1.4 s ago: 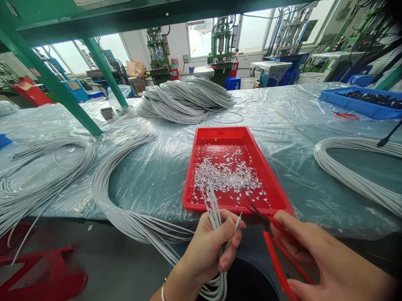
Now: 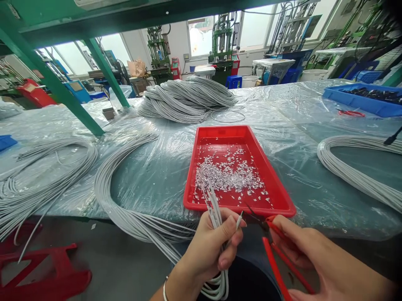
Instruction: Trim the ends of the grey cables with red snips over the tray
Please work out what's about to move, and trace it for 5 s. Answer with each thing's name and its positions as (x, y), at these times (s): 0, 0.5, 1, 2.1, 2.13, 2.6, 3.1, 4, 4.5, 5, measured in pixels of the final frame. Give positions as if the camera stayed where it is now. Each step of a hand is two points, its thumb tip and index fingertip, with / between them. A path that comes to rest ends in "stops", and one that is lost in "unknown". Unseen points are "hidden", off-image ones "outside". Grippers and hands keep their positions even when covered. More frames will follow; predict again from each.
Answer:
red-handled snips: (276, 244) (276, 250) hidden (285, 252) (285, 251) (309, 198) (303, 227) (291, 277) hidden hidden
bundle of grey cables: (215, 217) (216, 221) (215, 218) (219, 222) (219, 222) (243, 237) (244, 232) (222, 223) (223, 226) (203, 213)
left hand: (236, 213)/(241, 228) (240, 218)/(242, 230) (237, 214)/(242, 226) (247, 220)/(252, 225) (246, 219)/(252, 223) (268, 232)/(263, 256) (261, 249)/(252, 243) (262, 242)/(248, 243) (252, 230)/(248, 249) (234, 209)/(234, 214)
right hand: (283, 277)/(268, 242) (284, 288)/(265, 253) unknown

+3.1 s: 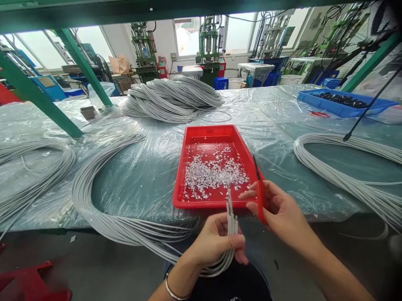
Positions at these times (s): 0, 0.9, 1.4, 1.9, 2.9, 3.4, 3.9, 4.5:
red-handled snips: (281, 215) (274, 262) hidden hidden (256, 229) (258, 198) (260, 214) (263, 235)
bundle of grey cables: (232, 226) (211, 219) (212, 221) (192, 211) (194, 221) (199, 217) (220, 221) (207, 217)
left hand: (247, 239)/(239, 235) (247, 232)/(235, 236) (238, 222)/(236, 241) (221, 204)/(222, 209) (221, 210)/(225, 211) (229, 209)/(233, 213) (227, 232)/(233, 232) (226, 216)/(220, 219)

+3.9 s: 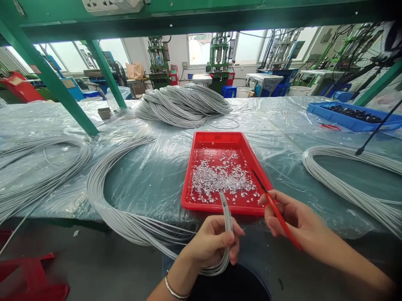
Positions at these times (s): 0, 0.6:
red-handled snips: (268, 222) (271, 243)
bundle of grey cables: (228, 224) (215, 219)
left hand: (236, 235)/(240, 237) (235, 218)/(228, 222)

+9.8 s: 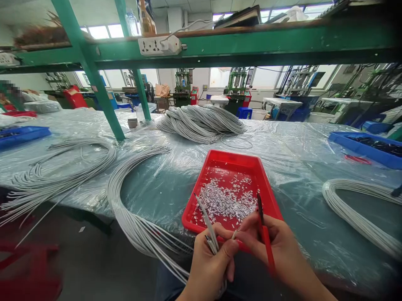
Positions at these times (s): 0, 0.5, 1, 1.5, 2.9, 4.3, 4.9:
red-handled snips: hidden hidden (277, 248) (276, 257) (276, 204) (281, 258) (275, 254)
bundle of grey cables: (212, 239) (218, 234) (218, 230) (218, 234) (223, 226) (211, 230) (212, 231)
left hand: (235, 235)/(234, 244) (243, 231)/(241, 242) (254, 227)/(248, 233) (250, 230)/(245, 241) (249, 226)/(244, 229) (242, 228)/(241, 226) (242, 230)/(243, 229)

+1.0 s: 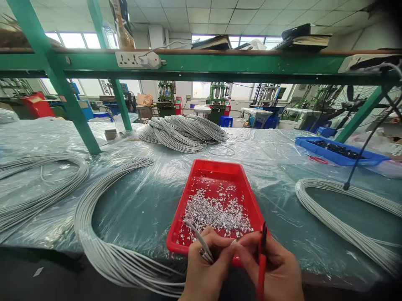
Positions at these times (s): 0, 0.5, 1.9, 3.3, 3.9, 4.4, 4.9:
red-handled snips: (263, 261) (263, 271) (259, 212) (268, 270) (262, 265) (263, 225) (257, 228)
bundle of grey cables: (205, 250) (206, 255) (211, 245) (198, 252) (199, 252) (211, 274) (208, 271)
left hand: (240, 241)/(235, 248) (237, 246)/(233, 258) (236, 241)/(232, 244) (228, 246)/(228, 242) (228, 248)/(230, 244) (226, 282)/outside (224, 282)/(218, 282)
right hand: (227, 241)/(237, 250) (229, 243)/(239, 265) (239, 211)/(260, 228) (260, 290)/(250, 242) (257, 267)/(244, 254) (244, 242)/(246, 230) (249, 239)/(231, 222)

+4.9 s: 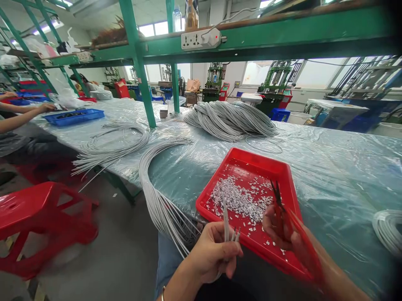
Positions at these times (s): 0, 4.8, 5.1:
red-handled snips: (291, 224) (288, 223) (277, 265)
bundle of grey cables: (227, 234) (214, 212) (216, 221)
left hand: (242, 246)/(234, 247) (241, 211)/(241, 213) (248, 223)/(247, 226)
right hand: (279, 228)/(259, 209) (271, 226)/(268, 210) (276, 291)/(262, 237)

